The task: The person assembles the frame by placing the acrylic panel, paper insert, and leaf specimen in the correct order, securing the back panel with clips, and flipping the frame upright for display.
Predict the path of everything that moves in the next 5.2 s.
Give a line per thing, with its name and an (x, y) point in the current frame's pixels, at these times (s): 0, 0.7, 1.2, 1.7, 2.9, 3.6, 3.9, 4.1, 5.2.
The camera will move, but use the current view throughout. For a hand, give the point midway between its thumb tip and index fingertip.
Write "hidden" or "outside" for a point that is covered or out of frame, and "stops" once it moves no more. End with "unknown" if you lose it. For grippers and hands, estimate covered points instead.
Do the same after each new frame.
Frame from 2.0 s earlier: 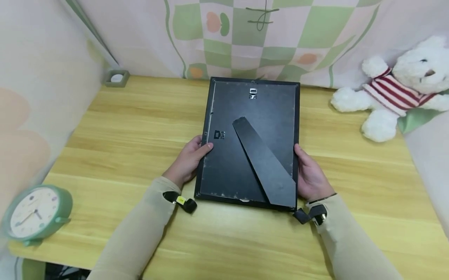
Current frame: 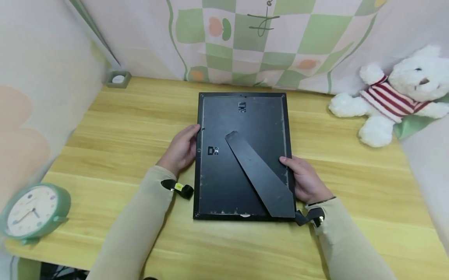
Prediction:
left hand: (212, 126) (212, 123) (211, 124) (212, 126) (208, 118) (209, 117) (215, 126) (215, 124) (221, 127)

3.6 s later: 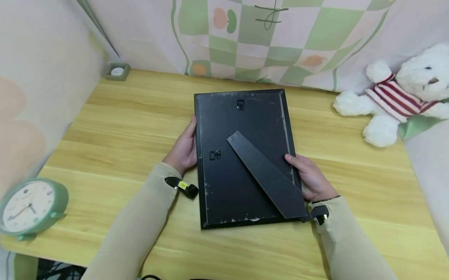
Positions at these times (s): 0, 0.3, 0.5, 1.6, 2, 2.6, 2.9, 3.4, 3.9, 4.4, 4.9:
black picture frame with white mat: (247, 156) (248, 157) (249, 154) (250, 149) (250, 148) (250, 147) (251, 147) (252, 150) (255, 157) (257, 160) (260, 161)
black and brown back panel with stand: (247, 156) (247, 154) (248, 152) (249, 146) (249, 146) (251, 145) (251, 145) (252, 149) (255, 156) (257, 158) (260, 159)
left hand: (211, 113) (218, 123) (218, 121) (224, 124) (224, 122) (222, 125) (217, 126) (220, 123) (226, 128) (230, 132) (228, 139)
right hand: (292, 155) (295, 154) (297, 152) (298, 151) (298, 151) (297, 151) (297, 151) (300, 146) (305, 154) (310, 156) (312, 179)

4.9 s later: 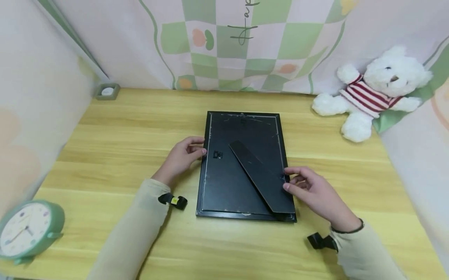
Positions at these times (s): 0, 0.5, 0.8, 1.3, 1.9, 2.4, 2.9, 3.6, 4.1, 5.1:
black and brown back panel with stand: (245, 162) (245, 162) (245, 163) (238, 155) (238, 132) (234, 117) (229, 115) (229, 101) (215, 108) (217, 116)
left hand: (215, 145) (214, 165) (215, 163) (212, 149) (210, 129) (204, 120) (201, 120) (221, 126) (230, 128) (207, 122)
right hand: (294, 177) (289, 182) (293, 180) (295, 179) (295, 161) (289, 138) (284, 139) (279, 144) (260, 162) (286, 136)

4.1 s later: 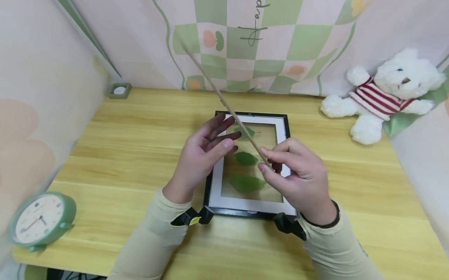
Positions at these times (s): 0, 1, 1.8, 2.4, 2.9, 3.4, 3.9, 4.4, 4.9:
black and brown back panel with stand: (226, 105) (227, 114) (235, 131) (190, 141) (164, 134) (143, 136) (143, 140) stops
left hand: (240, 126) (217, 120) (207, 122) (170, 141) (146, 138) (126, 134) (123, 138) (150, 137) (166, 160)
right hand: (269, 159) (294, 135) (284, 144) (237, 158) (278, 147) (306, 145) (299, 149) stops

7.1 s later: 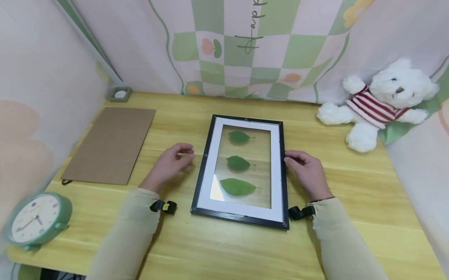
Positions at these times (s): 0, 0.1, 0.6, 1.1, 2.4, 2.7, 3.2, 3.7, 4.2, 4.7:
small dark green leaf: (239, 137) (239, 137) (239, 137) (239, 137) (240, 137) (246, 136) (277, 154) (318, 171) (339, 196) (367, 186)
left hand: (202, 151) (208, 153) (215, 154) (215, 155) stops
right hand: (294, 154) (294, 155) (294, 154) (282, 142) (266, 139) (274, 141) (305, 158) (343, 184) (363, 211) (388, 202)

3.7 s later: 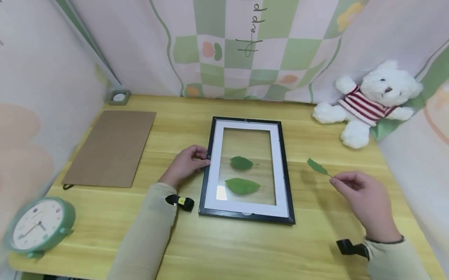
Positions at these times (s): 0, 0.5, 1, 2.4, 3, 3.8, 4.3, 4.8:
small dark green leaf: (317, 166) (337, 190) (362, 180) stops
serrated dark green leaf: (241, 163) (241, 163) (241, 163) (241, 163) (241, 163) (243, 163) (268, 157) (310, 159)
right hand: (341, 179) (359, 203) (381, 194) (308, 167) (271, 164) (268, 167) (291, 167) (330, 175)

